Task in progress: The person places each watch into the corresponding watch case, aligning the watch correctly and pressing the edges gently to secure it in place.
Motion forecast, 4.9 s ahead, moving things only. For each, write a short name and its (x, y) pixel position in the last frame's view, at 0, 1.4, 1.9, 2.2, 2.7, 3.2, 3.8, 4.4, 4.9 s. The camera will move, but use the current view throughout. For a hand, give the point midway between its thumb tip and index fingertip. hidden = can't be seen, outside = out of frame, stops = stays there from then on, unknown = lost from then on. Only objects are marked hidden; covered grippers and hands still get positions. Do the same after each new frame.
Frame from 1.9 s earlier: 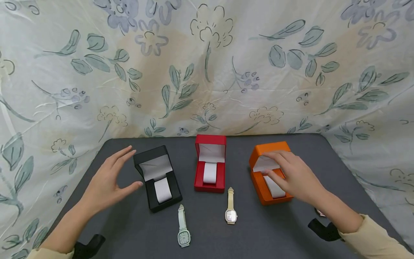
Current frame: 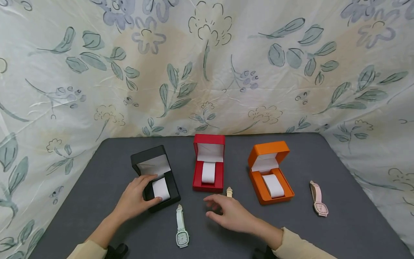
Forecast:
mint green wristwatch: (182, 237) (182, 237) (180, 237) (179, 237) (180, 231) (184, 225) (191, 214) (198, 199) (202, 190)
white watch cushion: (161, 190) (161, 190) (161, 190) (160, 190) (159, 188) (158, 187) (160, 189) (168, 191) (181, 193)
left hand: (160, 188) (160, 190) (160, 190) (160, 190) (160, 189) (158, 188) (160, 189) (168, 193) (181, 194)
right hand: (207, 209) (186, 237) (185, 237) (184, 238) (184, 230) (187, 223) (194, 212) (202, 198) (206, 189)

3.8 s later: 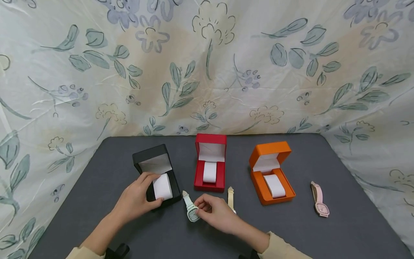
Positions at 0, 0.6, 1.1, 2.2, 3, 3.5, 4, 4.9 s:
mint green wristwatch: (193, 213) (200, 198) (204, 189) (216, 186) (218, 187) (218, 187) (219, 187) (218, 184)
white watch cushion: (162, 188) (171, 190) (183, 192) (207, 191) (210, 189) stops
left hand: (162, 188) (170, 191) (183, 193) (208, 192) (211, 189) (211, 189) (211, 188) (210, 186)
right hand: (196, 211) (204, 197) (208, 188) (219, 184) (221, 187) (223, 191) stops

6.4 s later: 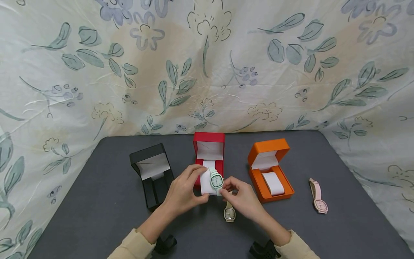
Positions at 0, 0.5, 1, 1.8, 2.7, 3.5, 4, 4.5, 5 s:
mint green wristwatch: (217, 181) (215, 180) (215, 180) (216, 179) (216, 179) (218, 180) (219, 181) (222, 183) (225, 183)
white watch cushion: (209, 183) (208, 182) (208, 182) (209, 181) (210, 181) (213, 181) (214, 182) (217, 183) (218, 184)
left hand: (208, 182) (207, 182) (207, 182) (208, 181) (210, 181) (212, 181) (214, 183) (217, 183) (218, 184)
right hand: (222, 192) (221, 194) (222, 194) (221, 193) (223, 195) (224, 196) (223, 185) stops

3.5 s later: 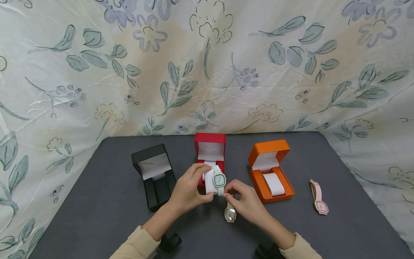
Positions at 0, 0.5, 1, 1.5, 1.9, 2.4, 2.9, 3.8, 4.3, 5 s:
mint green wristwatch: (219, 180) (220, 181) (223, 183) (225, 183) (225, 186) (225, 187) stops
white watch cushion: (213, 181) (214, 182) (217, 184) (219, 184) (218, 187) (219, 188) (220, 188) stops
left hand: (213, 181) (215, 183) (218, 183) (219, 184) (217, 188) (217, 190) stops
right hand: (225, 196) (224, 185) (224, 184) (226, 184) (225, 187) (224, 188) stops

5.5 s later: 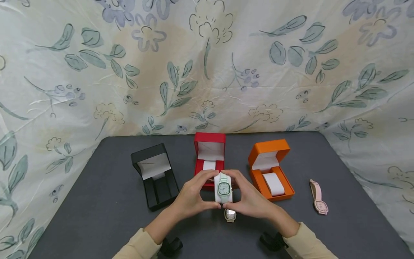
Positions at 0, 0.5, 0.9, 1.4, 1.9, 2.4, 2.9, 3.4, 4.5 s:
mint green wristwatch: (224, 189) (223, 188) (222, 188) (218, 190) (207, 191) (192, 189) (177, 185) (166, 183) (160, 183)
white watch cushion: (223, 189) (221, 188) (220, 188) (217, 191) (207, 193) (192, 191) (177, 188) (166, 186) (159, 186)
left hand: (221, 191) (219, 190) (219, 190) (215, 194) (205, 195) (190, 194) (174, 191) (163, 189) (157, 188)
right hand: (224, 189) (225, 187) (226, 188) (223, 192) (212, 193) (197, 191) (182, 187) (171, 184) (164, 183)

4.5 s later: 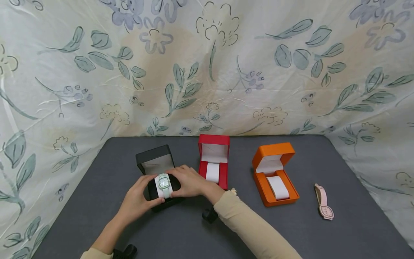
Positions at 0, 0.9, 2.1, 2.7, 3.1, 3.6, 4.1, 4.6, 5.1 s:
left hand: (161, 189) (162, 190) (161, 191) (146, 183) (133, 173) (133, 160) (135, 159) (138, 159) (140, 164)
right hand: (168, 184) (168, 186) (168, 184) (177, 168) (176, 157) (170, 150) (165, 148) (164, 151) (166, 156)

